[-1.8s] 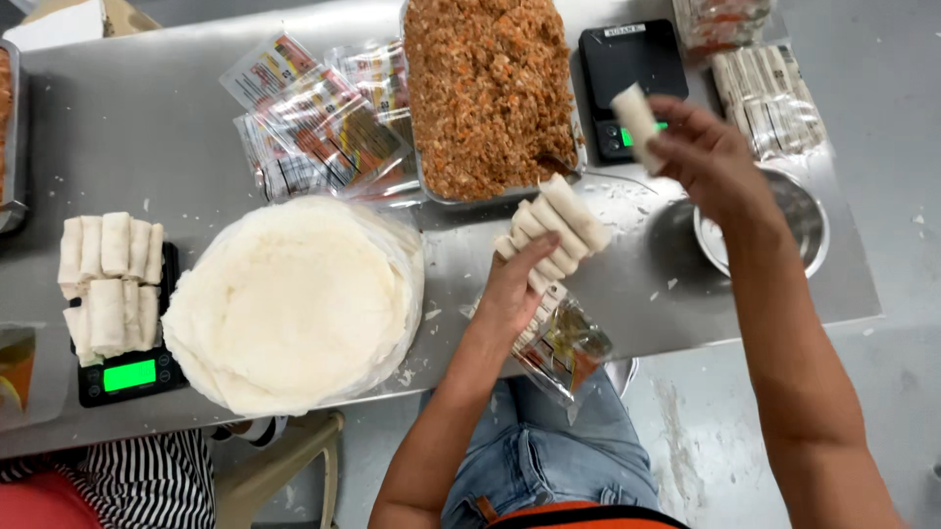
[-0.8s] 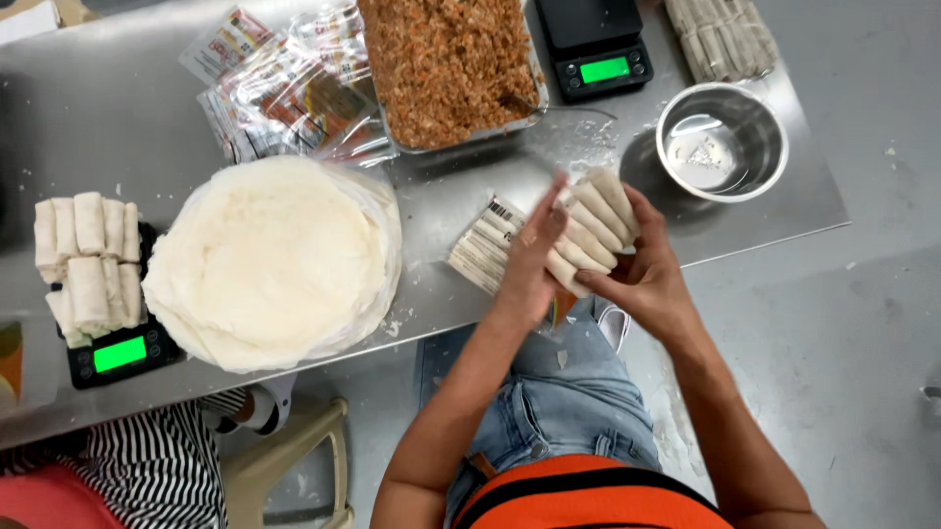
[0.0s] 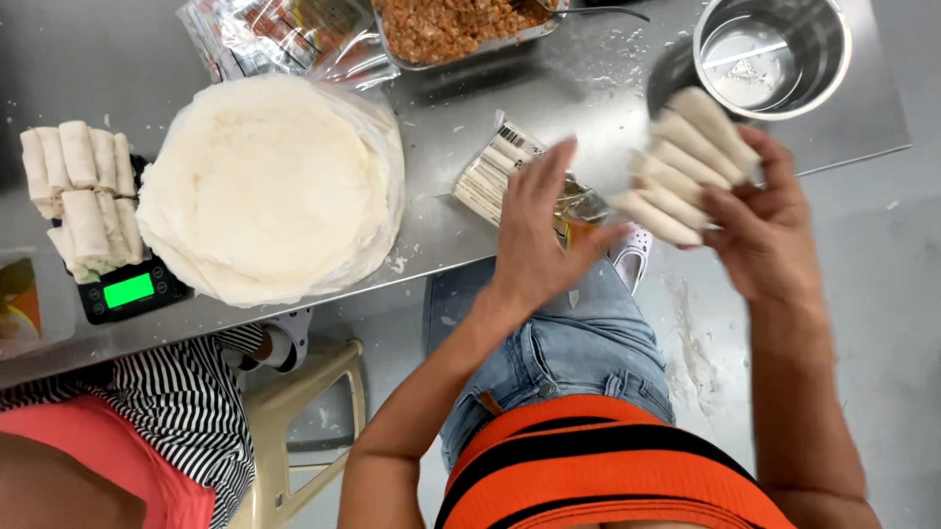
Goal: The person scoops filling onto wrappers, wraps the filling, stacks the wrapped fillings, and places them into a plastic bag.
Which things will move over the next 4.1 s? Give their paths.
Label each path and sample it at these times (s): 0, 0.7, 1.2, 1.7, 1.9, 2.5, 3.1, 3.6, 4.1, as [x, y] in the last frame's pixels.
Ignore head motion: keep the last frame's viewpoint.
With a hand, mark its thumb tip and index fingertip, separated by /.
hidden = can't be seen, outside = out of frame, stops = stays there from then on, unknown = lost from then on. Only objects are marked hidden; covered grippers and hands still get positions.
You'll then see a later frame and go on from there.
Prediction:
bunch of spring rolls: [685, 168] [625, 260] [619, 232] [588, 215] [565, 198] [562, 197] hidden hidden hidden
clear printed plastic bag of rolls: [515, 184] [538, 192] [549, 192] [557, 197] [546, 188] [546, 185] [523, 183] [551, 145] [534, 179]
left hand: [623, 231]/[573, 140] [565, 272]/[586, 213] [592, 272]/[628, 235] [488, 169]/[479, 120] [482, 167]/[474, 117] [540, 194]/[491, 117] [623, 186]/[619, 127] [501, 148]/[468, 45] [436, 138]/[523, 102]
right hand: [704, 197]/[733, 137] [650, 261]/[642, 221] [630, 259]/[648, 216] [605, 245]/[620, 195] [587, 223]/[598, 170] [631, 233]/[634, 198] [617, 250]/[608, 241] [629, 149]/[630, 149] [567, 103]/[568, 90]

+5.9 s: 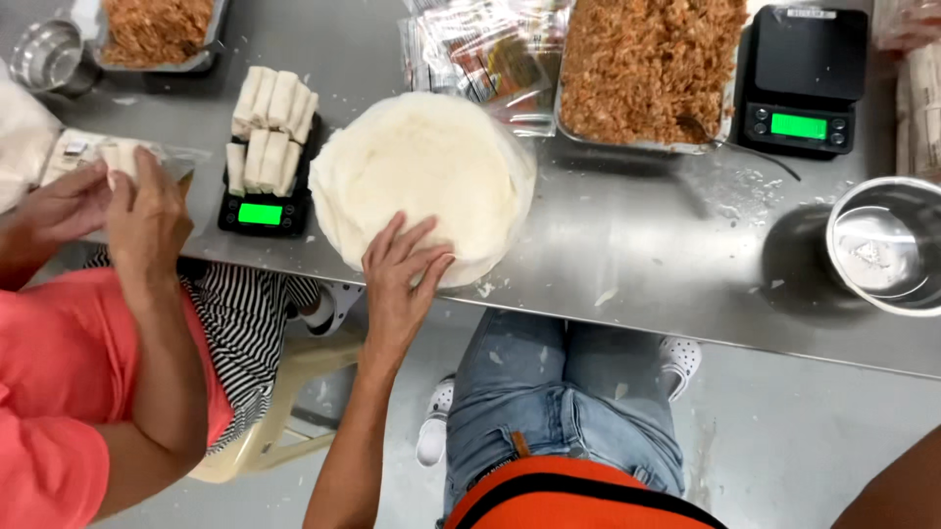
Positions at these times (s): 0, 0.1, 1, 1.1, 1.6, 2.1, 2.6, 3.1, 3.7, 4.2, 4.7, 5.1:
small stack of round wrappers: [426, 184] [425, 192] [685, 261] [686, 262] [687, 263] [683, 249] [643, 274] [634, 277] [617, 278] [430, 173] stops
thin wrapper / spring roll: hidden hidden hidden hidden hidden hidden hidden [689, 269] [676, 254] [689, 248] [698, 255] [680, 256]
left hand: [451, 260]/[452, 242] [443, 249]/[445, 245] [618, 267]/[619, 257] [620, 270]/[621, 260] [634, 287]/[624, 259] [626, 287]/[625, 246] [600, 256]/[621, 229] [592, 247]/[611, 226] [596, 233]/[607, 212] [414, 128]/[343, 91] [660, 317]/[654, 302] [677, 302]/[663, 248]

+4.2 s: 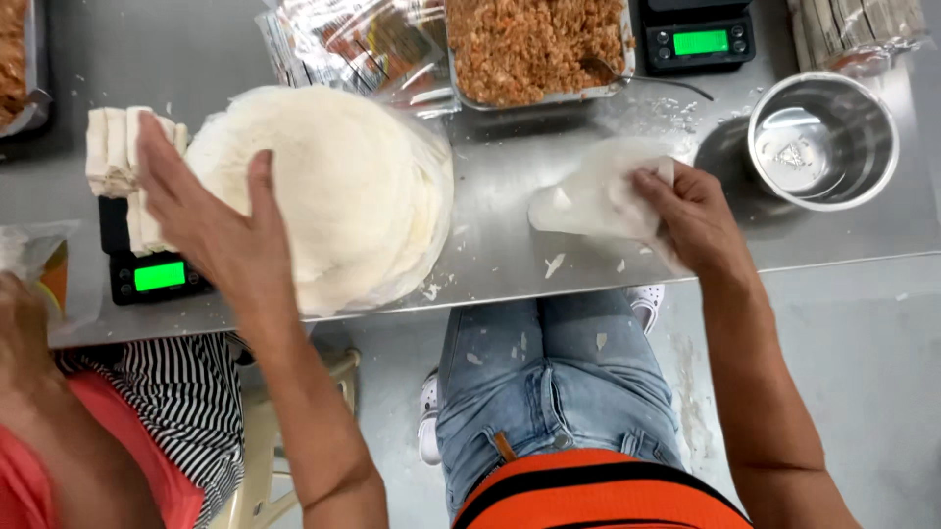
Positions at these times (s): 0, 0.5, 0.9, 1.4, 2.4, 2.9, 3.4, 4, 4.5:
thin wrapper / spring roll: [610, 198] [620, 204] [603, 210] [603, 210] [603, 210] [603, 210] [603, 210] [603, 210] [589, 204]
metal fork: [648, 78] [648, 78] [648, 78] [648, 78] outside [676, 100] [640, 244] [661, 150] [632, 88]
left hand: [268, 146]/[158, 123] [601, 273]/[592, 259] [613, 254]/[587, 202] [612, 261]/[582, 205] [617, 261]/[582, 200] [601, 261]/[560, 200] [589, 272]/[558, 207] [577, 308]/[573, 270] [581, 197]/[588, 194]
right hand: [645, 173]/[634, 180] [764, 174]/[741, 163] [670, 191]/[670, 159] [574, 202]/[578, 152] outside [704, 116]/[679, 109] [660, 254]/[644, 244] [687, 170]/[659, 154] [595, 212]/[583, 202]

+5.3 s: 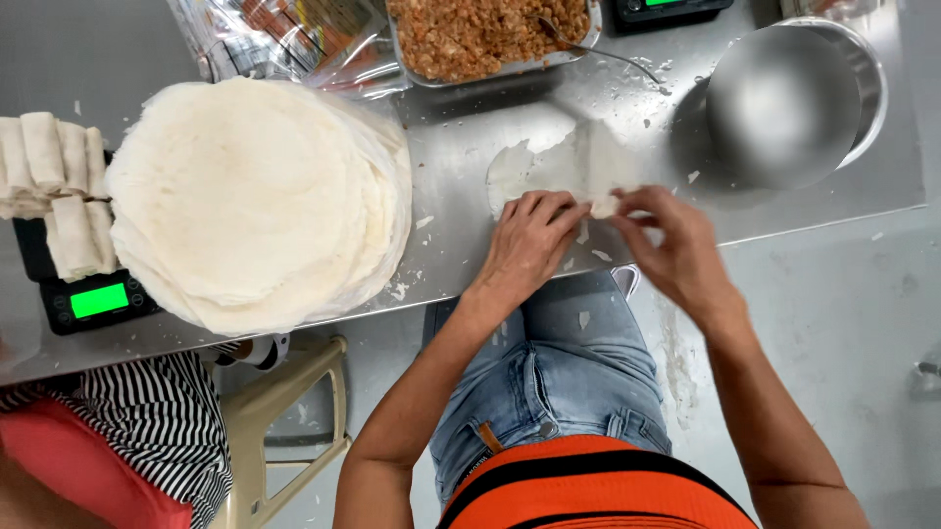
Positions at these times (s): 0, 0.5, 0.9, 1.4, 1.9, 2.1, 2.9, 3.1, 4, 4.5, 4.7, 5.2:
thin wrapper / spring roll: [570, 179] [563, 189] [564, 196] [559, 203] [560, 212] [563, 207] [568, 203] [567, 204] [565, 180] [557, 171] [553, 164] [562, 186]
left hand: [575, 230]/[587, 205] [533, 228]/[549, 214] [579, 248]/[562, 214] [581, 256]/[572, 225] [572, 260]/[568, 222] [551, 246]/[560, 201] [556, 206]/[555, 208] [556, 197]/[560, 194] [554, 189]/[558, 173] [555, 186]/[555, 161] [552, 186]/[553, 147] [555, 199]/[566, 156]
right hand: [613, 220]/[615, 198] [582, 235]/[556, 221] [753, 117]/[751, 116] [582, 201]/[554, 171] [578, 197]/[544, 170] [596, 230]/[591, 195] [579, 216]/[573, 199] [581, 201]/[573, 195] [574, 185]/[564, 171] [570, 172]/[557, 160] [572, 167]/[558, 155] [570, 185]/[555, 176]

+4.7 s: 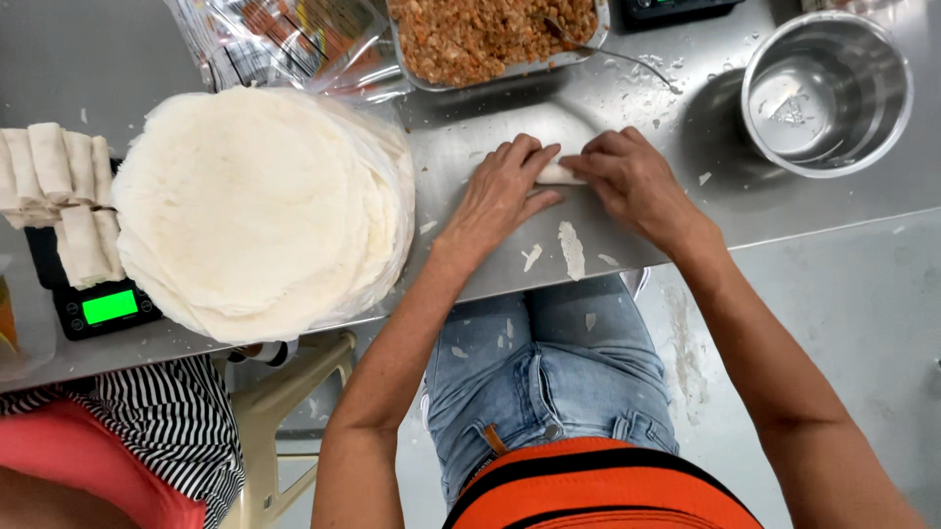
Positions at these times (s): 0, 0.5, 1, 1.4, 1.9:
thin wrapper / spring roll: [559, 172] [569, 193] [590, 202] outside outside
left hand: [559, 194]/[560, 154] [561, 206]/[573, 162] [579, 209]/[589, 183] [508, 192]/[487, 131] [337, 257]/[316, 234]
right hand: [579, 175]/[564, 163] [577, 192]/[561, 183] [599, 218]/[596, 180] outside outside

